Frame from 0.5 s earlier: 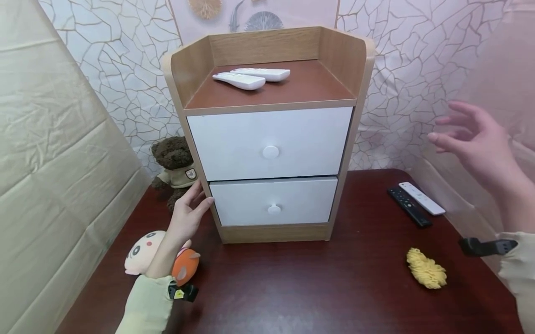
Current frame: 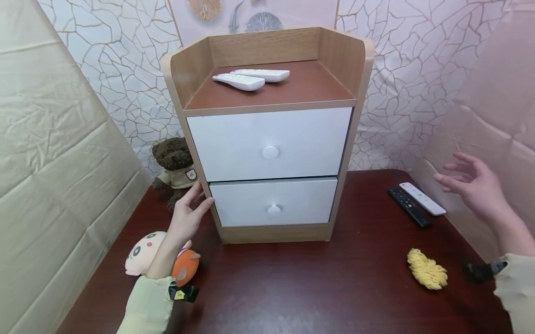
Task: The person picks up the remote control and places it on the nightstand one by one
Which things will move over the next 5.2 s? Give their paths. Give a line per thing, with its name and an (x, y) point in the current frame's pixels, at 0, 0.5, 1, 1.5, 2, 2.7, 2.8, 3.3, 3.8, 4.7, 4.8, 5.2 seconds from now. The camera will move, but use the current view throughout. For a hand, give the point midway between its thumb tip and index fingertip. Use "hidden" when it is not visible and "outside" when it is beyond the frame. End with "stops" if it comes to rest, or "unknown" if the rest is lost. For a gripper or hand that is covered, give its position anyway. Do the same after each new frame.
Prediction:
black remote control: (410, 207) (410, 207) (410, 207) (410, 207) (410, 207) (410, 206) (411, 207) (412, 207) (415, 205) (420, 172) (421, 169) (426, 152)
right hand: (447, 164) (439, 197) (431, 206) (425, 212) (424, 218) (425, 219) (426, 220) (429, 218) (432, 214) (437, 184) (440, 180) (446, 162)

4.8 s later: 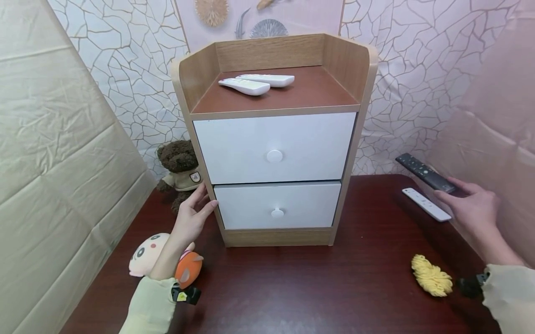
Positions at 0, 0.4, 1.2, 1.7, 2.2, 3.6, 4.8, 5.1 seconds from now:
black remote control: (425, 173) (430, 157) (436, 116) (436, 102) (432, 94) (425, 59) (389, 36) (375, 33)
right hand: (445, 185) (451, 168) (457, 128) (460, 113) (457, 107) (451, 80) (416, 57) (403, 54)

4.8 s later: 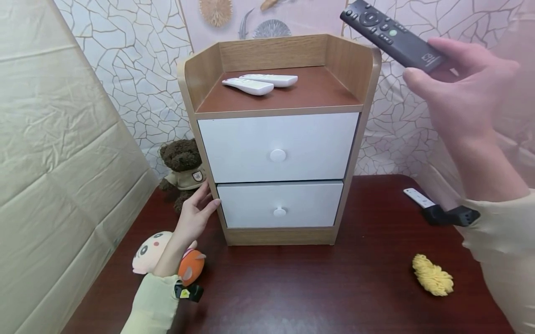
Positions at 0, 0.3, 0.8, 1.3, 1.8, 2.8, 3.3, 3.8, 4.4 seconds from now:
black remote control: (392, 37) (378, 34) (352, 30) (328, 32) (306, 37) (296, 47) (293, 59) (289, 69) (288, 72)
right hand: (419, 58) (406, 55) (380, 50) (355, 52) (330, 51) (314, 51) (314, 58) (309, 69) (309, 78)

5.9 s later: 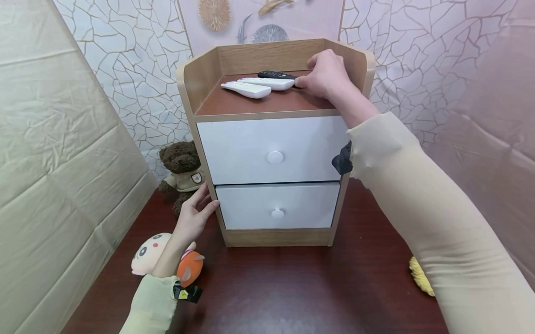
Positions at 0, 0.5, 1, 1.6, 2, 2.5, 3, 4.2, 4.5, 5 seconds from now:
right hand: (307, 72) (318, 36) (411, 40) (457, 115) (458, 154) (447, 181) (437, 196) (435, 206) (436, 210) (432, 214)

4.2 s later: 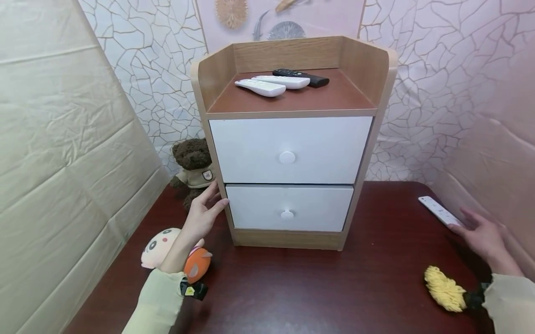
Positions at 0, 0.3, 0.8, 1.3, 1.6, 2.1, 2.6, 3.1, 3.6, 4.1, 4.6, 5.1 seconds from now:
slim flat white remote control: (441, 212) (443, 213) (442, 214) (442, 214) (441, 215) (438, 202) (437, 180) (431, 158) (423, 135) (418, 113) (422, 90) (418, 66)
right hand: (457, 215) (457, 219) (453, 223) (456, 225) (456, 225) (454, 213) (452, 193) (448, 172) (442, 150) (434, 131) (434, 108) (434, 86)

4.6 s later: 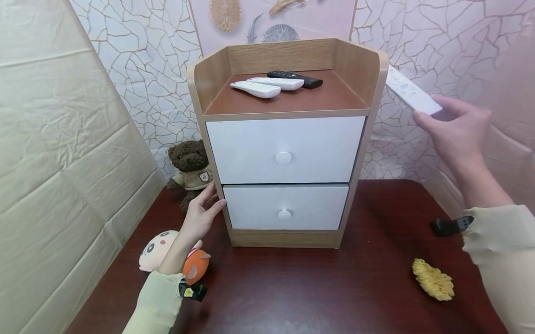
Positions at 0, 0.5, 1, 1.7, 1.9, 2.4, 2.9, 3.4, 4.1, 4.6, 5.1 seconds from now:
slim flat white remote control: (411, 91) (407, 68) (399, 49) (389, 26) (386, 17) (374, 8) (341, 11) (322, 10) (307, 26) (307, 39) (307, 50)
right hand: (423, 107) (423, 86) (416, 69) (407, 50) (405, 40) (386, 20) (360, 21) (339, 24) (324, 38) (322, 46) (323, 55)

